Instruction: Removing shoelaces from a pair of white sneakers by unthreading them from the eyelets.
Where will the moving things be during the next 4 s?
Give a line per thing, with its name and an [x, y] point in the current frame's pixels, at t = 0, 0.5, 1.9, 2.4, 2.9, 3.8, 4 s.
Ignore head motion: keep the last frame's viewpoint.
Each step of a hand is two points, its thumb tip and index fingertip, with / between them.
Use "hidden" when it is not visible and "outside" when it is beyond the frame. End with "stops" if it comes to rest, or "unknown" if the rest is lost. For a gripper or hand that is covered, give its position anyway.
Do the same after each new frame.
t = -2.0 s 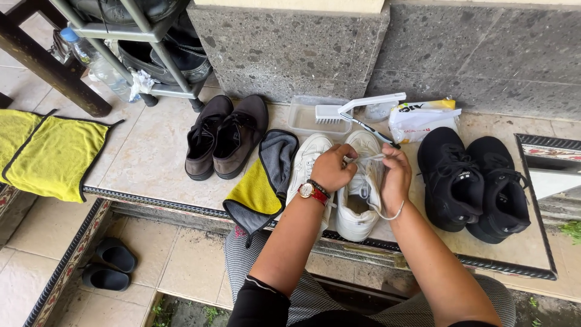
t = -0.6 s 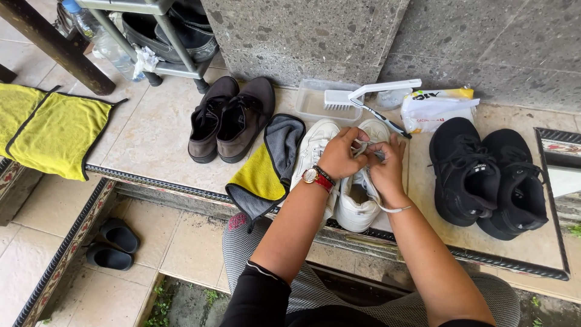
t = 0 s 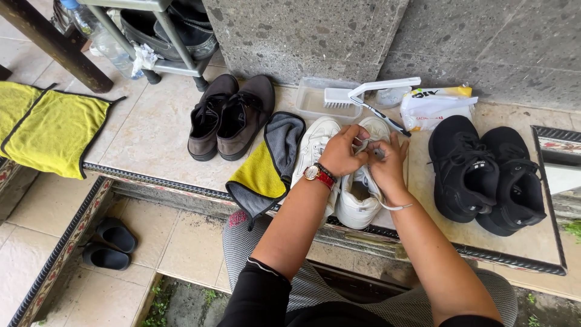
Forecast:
white shoelace: [368, 150] [381, 148] [380, 153] [372, 151] [369, 157] [378, 165] [379, 161]
left hand: [363, 154]/[366, 138] [363, 155]/[366, 137] [342, 137]/[351, 130] [367, 154]/[364, 143] [360, 151]/[359, 142] [361, 154]/[372, 139] [362, 155]/[373, 140]
right hand: [368, 152]/[368, 149] [413, 147]/[414, 147] [400, 148]/[402, 148] [368, 155]/[374, 145] [368, 156]/[369, 151] [381, 160]/[388, 151] [388, 154]/[386, 151]

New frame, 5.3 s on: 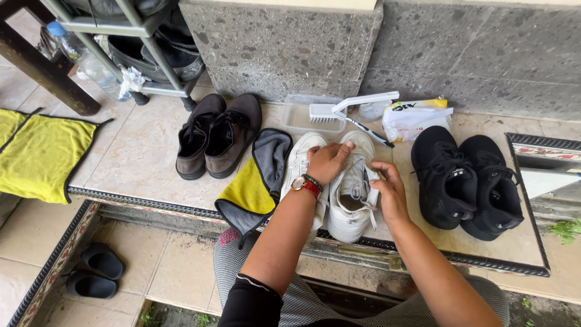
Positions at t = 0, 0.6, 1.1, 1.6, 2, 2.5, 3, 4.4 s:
white shoelace: [363, 180] [362, 178] [352, 162] [347, 153] [345, 146] [354, 132] [353, 132] [350, 137]
left hand: [349, 142]/[352, 148] [355, 155]/[354, 154] [323, 131]/[325, 129] [322, 134]/[324, 130] [333, 138]/[336, 134] [350, 148]/[336, 120] [359, 155]/[356, 154] [347, 148]/[346, 137]
right hand: [372, 181]/[373, 163] [373, 180]/[370, 174] [371, 178]/[373, 176] [378, 163]/[374, 166] [342, 157]/[346, 140] [360, 132]/[360, 126] [352, 139]/[354, 139] [356, 144]/[357, 142]

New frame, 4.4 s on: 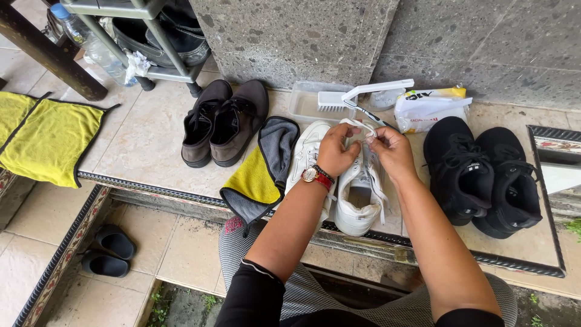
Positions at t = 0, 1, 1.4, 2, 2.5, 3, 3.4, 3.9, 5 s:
white shoelace: [361, 130] [353, 137] [350, 137] [359, 133] [359, 131] [358, 125] [364, 123] [359, 132] [396, 150]
left hand: [359, 142]/[357, 130] [368, 142]/[369, 143] [360, 133]/[367, 133] [354, 130]/[359, 126] [351, 130]/[357, 124] [353, 139]/[355, 123] [353, 138]/[356, 135] [353, 137]/[353, 138] [345, 129]/[352, 108]
right hand: [367, 137]/[369, 136] [372, 147]/[386, 125] [365, 160]/[372, 140] [379, 134]/[380, 130] [361, 140]/[361, 126] [369, 130]/[371, 120] [372, 129]/[378, 115] [364, 143]/[368, 135] [442, 130]/[449, 128]

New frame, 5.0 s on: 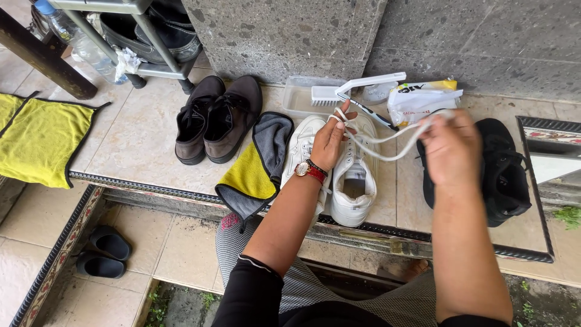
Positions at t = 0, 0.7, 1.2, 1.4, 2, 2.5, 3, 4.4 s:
white shoelace: [390, 144] [392, 126] [454, 132] [468, 130] [391, 139] [412, 136] [387, 151] [391, 144]
left hand: [340, 123]/[346, 102] [349, 128]/[356, 107] [351, 128]/[358, 111] [351, 128]/[358, 111] [350, 139]/[362, 133] [335, 121]/[345, 115] [336, 120]/[342, 116] [312, 105]/[318, 101]
right hand: [436, 122]/[443, 120] [408, 120]/[406, 117] [513, 122]/[503, 123] [544, 129]/[530, 132] [388, 136]/[395, 126] [404, 133]/[414, 127] [394, 149]/[393, 142] [358, 169]/[373, 146]

